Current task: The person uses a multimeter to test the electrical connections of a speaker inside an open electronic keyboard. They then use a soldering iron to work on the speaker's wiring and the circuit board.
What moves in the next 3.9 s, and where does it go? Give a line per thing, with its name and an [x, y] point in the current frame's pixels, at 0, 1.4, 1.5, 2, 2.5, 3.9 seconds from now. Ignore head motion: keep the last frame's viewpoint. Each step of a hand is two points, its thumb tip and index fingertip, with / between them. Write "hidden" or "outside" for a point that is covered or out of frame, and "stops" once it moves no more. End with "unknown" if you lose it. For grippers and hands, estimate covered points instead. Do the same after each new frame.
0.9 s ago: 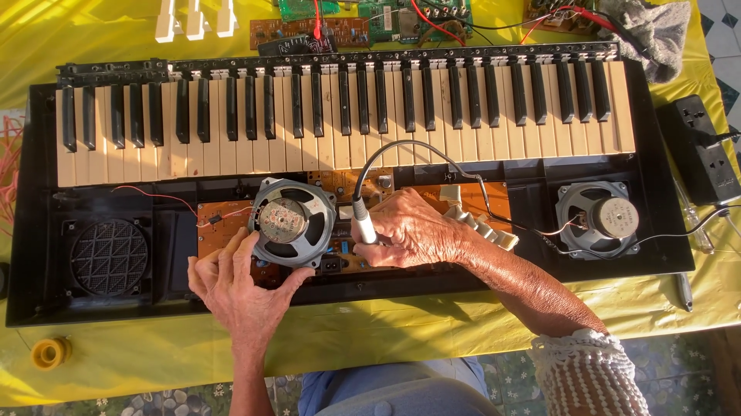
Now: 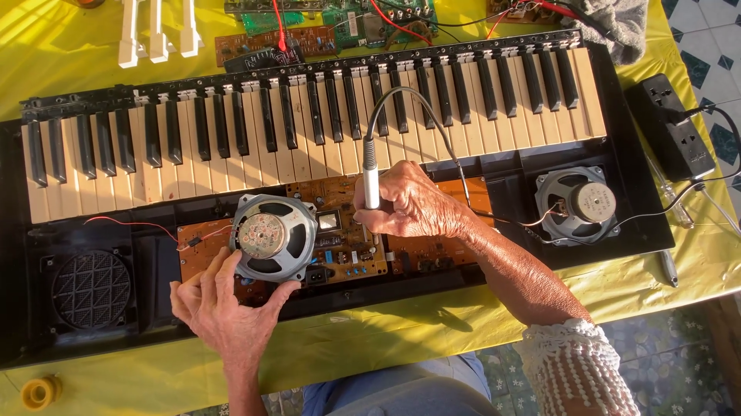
soldering iron with a white handle: [372, 188] [394, 148] [392, 151] [405, 141] [403, 153] [430, 183]
right hand: [357, 208]/[367, 216] [372, 166]/[378, 172] [370, 167]/[376, 173] [390, 150]/[384, 168] [372, 160]/[376, 172] [419, 174]/[415, 169]

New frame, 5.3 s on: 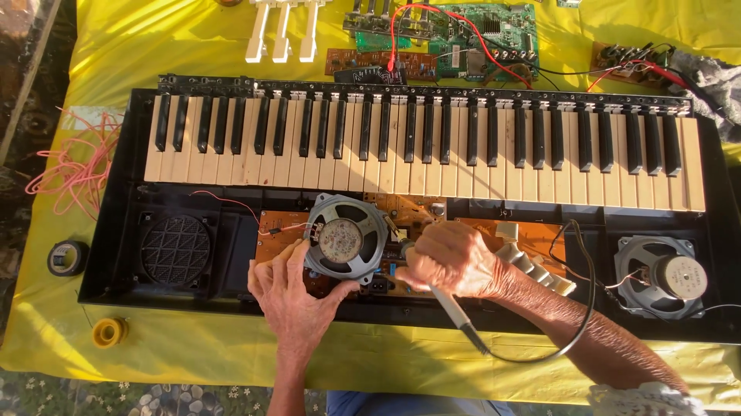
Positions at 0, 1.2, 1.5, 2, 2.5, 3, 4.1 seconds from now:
soldering iron with a white handle: [447, 303] [422, 302] [418, 301] [424, 314] [448, 351] [467, 254] [420, 201]
round speaker with a metal frame: [344, 238] [321, 239] [321, 239] [321, 239] [316, 260] [310, 250] [298, 221]
left hand: [358, 283]/[306, 246] [239, 248]/[256, 263] [279, 203]/[280, 204] [285, 204]/[285, 210] [277, 231]/[278, 239] [267, 220]/[272, 228] [242, 221]/[246, 220]
right hand: [400, 262]/[416, 257] [374, 263]/[384, 253] [372, 263]/[381, 251] [371, 272]/[380, 264] [388, 304]/[393, 295] [405, 238]/[409, 238] [378, 198]/[382, 205]

